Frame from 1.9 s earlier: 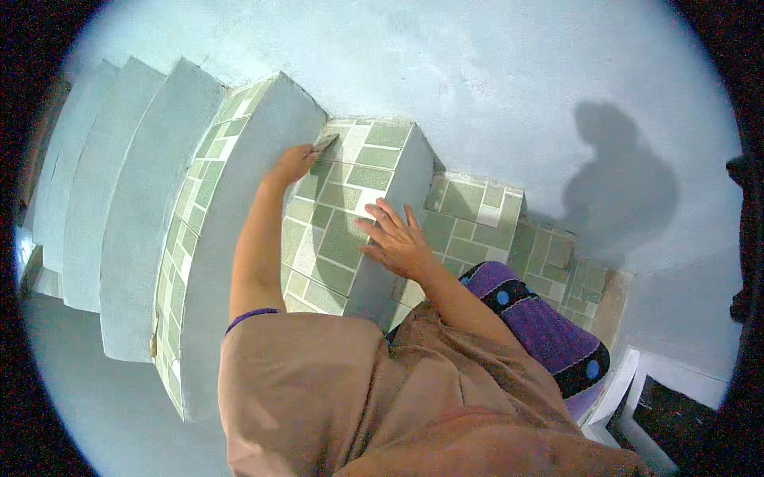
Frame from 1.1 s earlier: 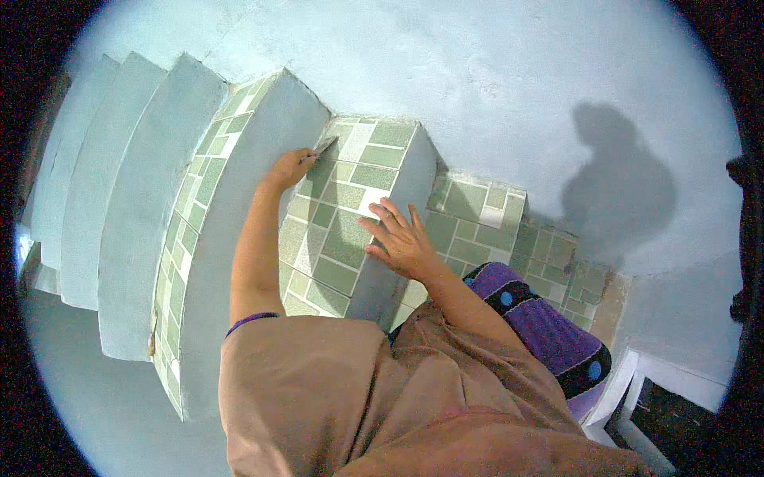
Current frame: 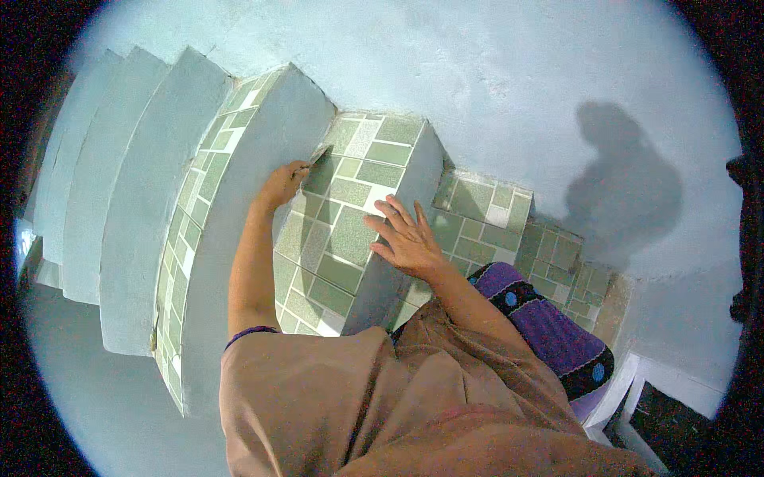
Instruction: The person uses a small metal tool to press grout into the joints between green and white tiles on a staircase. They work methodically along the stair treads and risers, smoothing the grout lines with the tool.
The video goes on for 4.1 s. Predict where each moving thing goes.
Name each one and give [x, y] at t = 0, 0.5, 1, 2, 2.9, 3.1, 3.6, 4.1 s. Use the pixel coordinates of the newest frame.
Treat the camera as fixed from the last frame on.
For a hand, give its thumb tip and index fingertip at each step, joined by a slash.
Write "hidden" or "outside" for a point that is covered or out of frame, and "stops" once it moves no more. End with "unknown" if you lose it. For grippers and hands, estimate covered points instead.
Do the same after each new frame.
small metal putty knife: [314, 157] [315, 160] [325, 144] [330, 137] [327, 139] [335, 127] [326, 141] [332, 137]
left hand: [307, 171]/[308, 166] [309, 173]/[310, 165] [321, 155]/[320, 149] [322, 149]/[321, 145] [319, 150]/[319, 146] [326, 140]/[325, 135] [318, 151]/[318, 148] [327, 147]/[324, 144]

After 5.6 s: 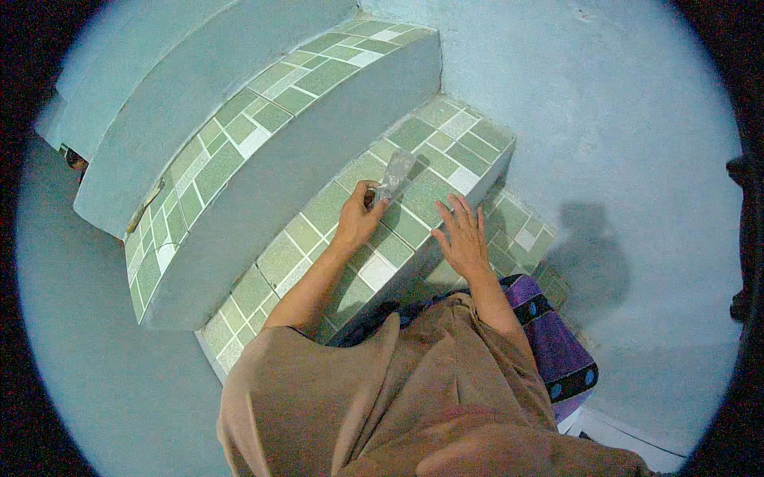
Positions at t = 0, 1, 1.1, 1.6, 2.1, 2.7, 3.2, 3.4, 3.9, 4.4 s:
small metal putty knife: [390, 181] [433, 137] [432, 134] [429, 122] [429, 118] [429, 121] [428, 125] stops
left hand: [385, 201]/[377, 188] [441, 191]/[430, 163] [440, 192]/[431, 164] [440, 194]/[428, 163] stops
right hand: [434, 232]/[440, 204] [440, 146]/[445, 137] [438, 141]/[442, 133] [435, 128]/[440, 125] [435, 127]/[442, 125] [434, 128]/[442, 126] [432, 132]/[440, 130] [431, 133]/[438, 131] [429, 134]/[435, 133] [429, 136]/[434, 136]

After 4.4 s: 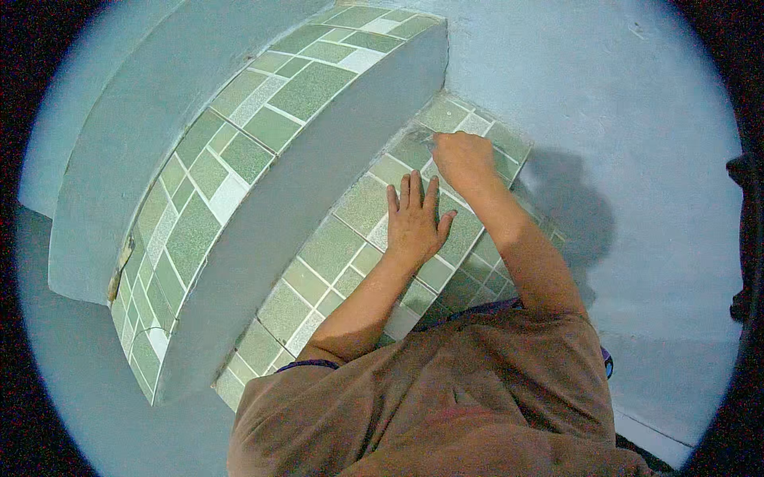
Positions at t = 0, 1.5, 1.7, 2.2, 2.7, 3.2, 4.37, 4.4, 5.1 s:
small metal putty knife: [431, 138] [426, 138] [421, 137] [425, 148] [419, 143] [413, 147] [408, 156] [409, 156] [414, 153]
right hand: [438, 149]/[442, 148] [435, 151]/[440, 149] [431, 150]/[437, 147] [433, 157]/[439, 154] [429, 157]/[436, 154] [427, 163]/[431, 158] [421, 177]/[427, 167] [421, 177]/[428, 167] [425, 167]/[429, 158]

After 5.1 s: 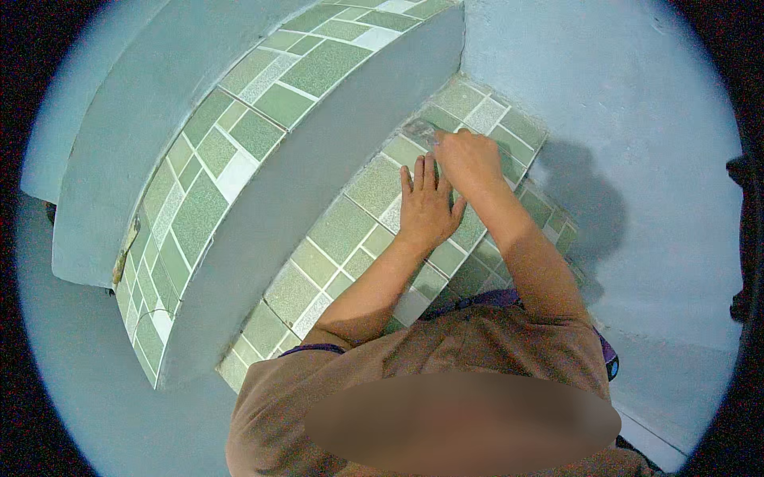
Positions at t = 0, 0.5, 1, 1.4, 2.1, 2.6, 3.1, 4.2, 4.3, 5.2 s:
small metal putty knife: [429, 135] [436, 125] [453, 148] [451, 153] [459, 156] [470, 167] [508, 102] [373, 142] [370, 143] [381, 132]
left hand: [461, 199]/[446, 164] [464, 198]/[445, 163] [454, 194]/[443, 160] [448, 186]/[439, 161] [449, 180]/[443, 161] [450, 168]/[447, 157] [450, 169]/[445, 160] [364, 165]/[356, 148] [363, 166]/[355, 148] [375, 151]/[366, 134]
right hand: [439, 149]/[444, 140] [444, 143]/[449, 133] [462, 183]/[466, 158] [457, 192]/[464, 164] [457, 201]/[470, 169] [467, 177]/[482, 165] [519, 149]/[507, 137] [432, 215]/[431, 181] [433, 216]/[431, 182] [432, 223]/[429, 190]

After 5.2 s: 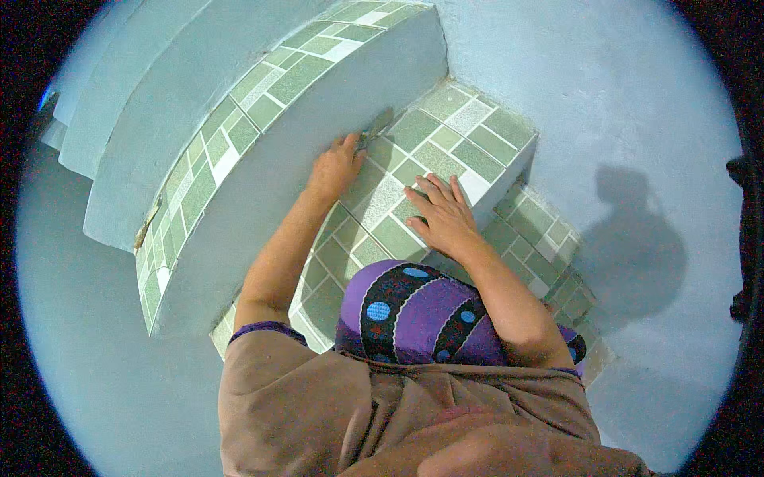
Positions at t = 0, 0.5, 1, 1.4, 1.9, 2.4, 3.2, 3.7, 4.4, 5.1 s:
small metal putty knife: [369, 135] [384, 119] [380, 122] [405, 101] [406, 101] [410, 92] [360, 163] [379, 138] [383, 132] [363, 147]
left hand: [362, 153]/[356, 137] [374, 135]/[370, 123] [368, 140]/[364, 128] [398, 115]/[389, 106] [395, 116]/[391, 107] [405, 105]/[395, 100] [346, 181]/[341, 170] [363, 150]/[360, 146] [367, 142]/[362, 142] [347, 154]/[343, 155]

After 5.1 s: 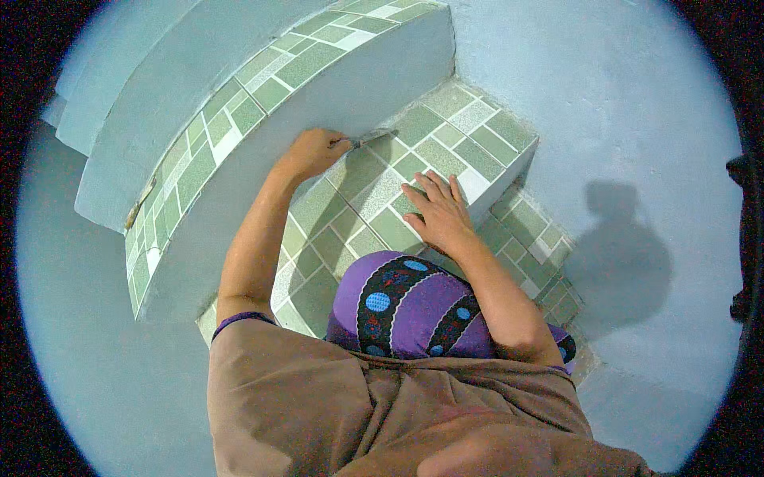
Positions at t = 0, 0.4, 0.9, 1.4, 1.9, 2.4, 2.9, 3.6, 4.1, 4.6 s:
small metal putty knife: [365, 138] [369, 135] [367, 138] [369, 136] [373, 132] [375, 131] [380, 128] [395, 117] [395, 116] [379, 128]
left hand: [349, 145]/[344, 146] [354, 139]/[346, 141] [353, 141]/[347, 142] [354, 141]/[350, 140] [359, 138]/[353, 137] [362, 137]/[356, 135] [367, 132]/[358, 132] [382, 122]/[372, 122] [383, 121]/[374, 122] [366, 132]/[359, 131]

